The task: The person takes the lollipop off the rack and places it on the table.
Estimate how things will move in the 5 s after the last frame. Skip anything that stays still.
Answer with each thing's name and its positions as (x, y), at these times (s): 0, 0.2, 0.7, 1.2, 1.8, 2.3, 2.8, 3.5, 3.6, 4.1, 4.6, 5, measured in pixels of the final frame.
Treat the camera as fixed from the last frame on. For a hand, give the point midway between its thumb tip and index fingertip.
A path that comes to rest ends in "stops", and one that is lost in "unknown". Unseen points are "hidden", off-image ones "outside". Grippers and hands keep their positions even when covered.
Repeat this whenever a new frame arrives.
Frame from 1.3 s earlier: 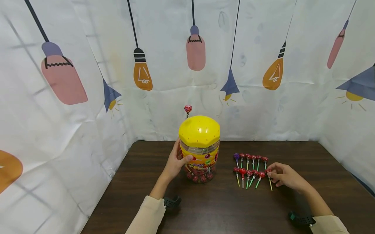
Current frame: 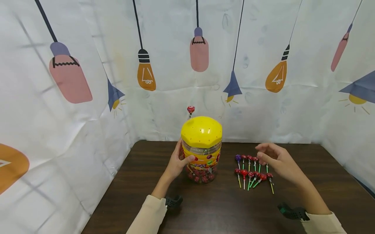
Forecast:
red lollipop with yellow stick: (191, 112) (191, 112) (191, 112) (191, 112) (191, 113) (194, 109) (198, 108) (214, 116) (217, 117) (233, 125) (249, 138) (259, 147)
right hand: (254, 153) (238, 139) (201, 111) (187, 106) (184, 109) (189, 105) (194, 103) (211, 110) (214, 111) (230, 119) (247, 133) (258, 142)

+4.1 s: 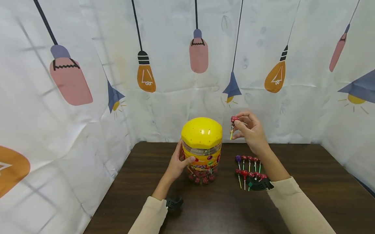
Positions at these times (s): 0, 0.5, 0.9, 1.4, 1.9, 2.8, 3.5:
red lollipop with yellow stick: (233, 125) (249, 138) (259, 147) (271, 155) (274, 164) (274, 168) (273, 169)
right hand: (230, 120) (247, 133) (258, 142) (269, 151) (271, 160) (271, 165) (271, 166)

